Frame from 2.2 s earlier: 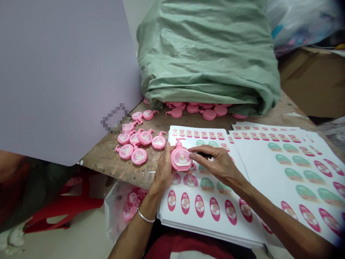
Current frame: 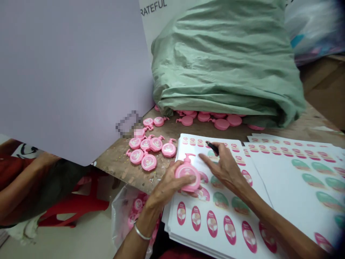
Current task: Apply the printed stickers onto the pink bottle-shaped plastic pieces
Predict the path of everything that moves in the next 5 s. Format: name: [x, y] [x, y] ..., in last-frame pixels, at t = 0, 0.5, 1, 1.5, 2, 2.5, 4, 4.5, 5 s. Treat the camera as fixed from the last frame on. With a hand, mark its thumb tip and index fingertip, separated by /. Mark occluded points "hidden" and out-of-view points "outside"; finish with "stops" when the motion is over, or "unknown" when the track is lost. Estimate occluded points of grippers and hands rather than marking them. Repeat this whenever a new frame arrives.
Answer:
black tweezers: [212, 147] [215, 152] [217, 156] stops
pink plastic bottle piece: [188, 176] [130, 156] hidden hidden hidden hidden hidden hidden hidden
bunch of labeled pink bottles: [149, 150] [149, 150] [144, 150] [123, 188] hidden hidden hidden hidden hidden
three labeled pink bottles: [149, 125] [149, 125] [149, 125] [149, 125] [149, 125] [144, 131] hidden hidden hidden
pile of blank pink bottles: [213, 119] [213, 119] [213, 119] [213, 119] [213, 119] [213, 119] hidden hidden [204, 127]
round pink sticker: [188, 176] [130, 155] hidden hidden hidden hidden hidden hidden hidden
left hand: [194, 175]/[190, 165] [133, 150]/[133, 150] [135, 138]/[137, 138] [112, 180]/[118, 178] [121, 157]/[120, 155] [140, 140]/[138, 134] unknown
right hand: [202, 153]/[208, 147] [193, 158]/[194, 143] [151, 167]/[155, 138] [134, 217]/[122, 184] [150, 139]/[142, 130] [149, 131]/[145, 124] unknown

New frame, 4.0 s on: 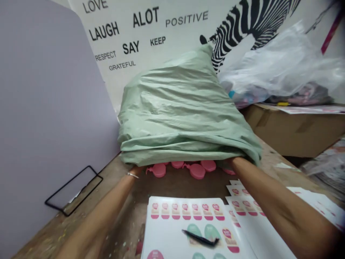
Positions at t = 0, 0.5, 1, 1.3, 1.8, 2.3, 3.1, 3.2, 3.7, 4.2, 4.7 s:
black tweezers: [201, 238] [201, 238] [201, 238] [194, 238] outside [230, 254] outside outside [176, 245] [178, 258] [178, 252]
pink plastic bottle piece: hidden hidden hidden hidden [153, 188] outside outside outside outside outside outside

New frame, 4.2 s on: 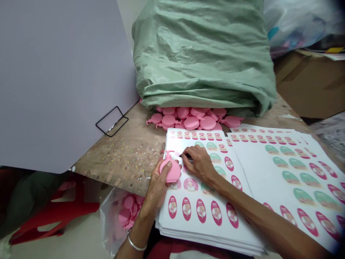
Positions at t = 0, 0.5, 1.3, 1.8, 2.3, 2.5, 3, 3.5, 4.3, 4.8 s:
black tweezers: [187, 156] [187, 153] [188, 155] [185, 149] [196, 158] [203, 163] [204, 169] [202, 168] stops
pink plastic bottle piece: [170, 170] [170, 171] [170, 170] [172, 173] [173, 173] [180, 173] stops
round pink sticker: hidden hidden hidden [174, 155] [182, 137] [184, 169] [185, 174] stops
left hand: [173, 161]/[172, 159] [173, 162]/[173, 159] [173, 162]/[173, 160] [174, 165]/[176, 162] [174, 165]/[176, 160] [170, 160]/[180, 157] [173, 160]/[186, 158] [172, 159]/[180, 154] [172, 158]/[186, 158] [185, 167]/[186, 162]
right hand: [184, 154]/[185, 157] [185, 152]/[185, 155] [185, 153]/[185, 157] [179, 152]/[185, 152] [188, 139]/[188, 140] [193, 167]/[189, 164] [194, 172]/[191, 166] [192, 172]/[189, 165] [193, 172]/[189, 165] [192, 170]/[191, 161]

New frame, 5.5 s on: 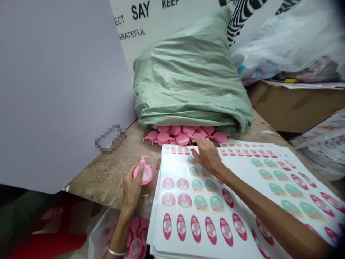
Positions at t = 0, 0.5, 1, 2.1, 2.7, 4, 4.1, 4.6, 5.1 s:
black tweezers: [186, 166] [184, 171] [195, 182] [202, 183] [193, 176] [184, 166] [193, 159] [210, 135] [187, 193]
pink plastic bottle piece: [143, 173] [129, 167] stops
pink plastic bottle piece: [198, 138] [175, 156] [165, 179] [169, 176] [176, 179] [173, 179] [157, 177] [142, 167] [142, 167]
pink plastic bottle piece: hidden hidden hidden hidden hidden [199, 139] [199, 139] [200, 136] [176, 177]
round pink sticker: [143, 173] [129, 167] stops
round pink sticker: [183, 184] [183, 184] [183, 184] [185, 185] [177, 179] [174, 178] [157, 178] [141, 167] [142, 167]
left hand: [146, 165]/[145, 169] [158, 163]/[165, 165] [168, 170]/[167, 169] [172, 168]/[171, 167] [166, 166]/[178, 166] unknown
right hand: [192, 149]/[190, 140] [185, 165]/[178, 162] [194, 179]/[195, 182] [193, 183]/[199, 183] [184, 176]/[181, 171] [174, 178]/[183, 155] [183, 167]/[190, 150] [200, 136]/[205, 139] [185, 188]/[181, 184]

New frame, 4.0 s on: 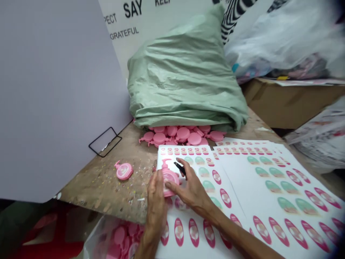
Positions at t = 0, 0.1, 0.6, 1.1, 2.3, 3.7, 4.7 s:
black tweezers: [180, 168] [189, 160] [207, 135] [184, 196] [179, 185] [187, 170] [186, 171]
pink plastic bottle piece: [169, 181] [153, 181] [137, 170] stops
pink plastic bottle piece: [194, 139] [194, 139] [196, 136] [172, 181] [163, 168] [167, 174] [170, 173]
round pink sticker: [170, 181] [153, 181] [136, 170] stops
round pink sticker: [165, 186] [165, 186] [165, 186] hidden [165, 187] [170, 171] [171, 172]
right hand: [170, 180]/[179, 156] [179, 168]/[187, 151] [196, 136]/[202, 138] [181, 191]/[177, 186] [173, 183]/[177, 187] [178, 170]/[176, 166] [179, 171]/[176, 167]

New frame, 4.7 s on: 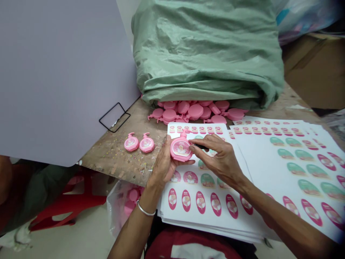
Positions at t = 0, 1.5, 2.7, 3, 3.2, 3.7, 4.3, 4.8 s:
black tweezers: [201, 146] hidden [207, 176] [207, 177] [209, 185] [207, 162] [207, 162] [204, 161]
pink plastic bottle piece: [181, 149] [139, 126] stops
pink plastic bottle piece: [218, 120] hidden [179, 162] [179, 162] [179, 162] [185, 165] stops
round pink sticker: [182, 148] [139, 125] stops
round pink sticker: [190, 178] [190, 178] [190, 178] [191, 178] [191, 183] [185, 165] stops
left hand: [170, 135]/[184, 138] [170, 147]/[171, 144] [184, 155]/[181, 152] [184, 155]/[181, 151] [184, 155]/[181, 152] [172, 148]/[186, 149] [173, 148]/[186, 147] [185, 152]/[190, 151]

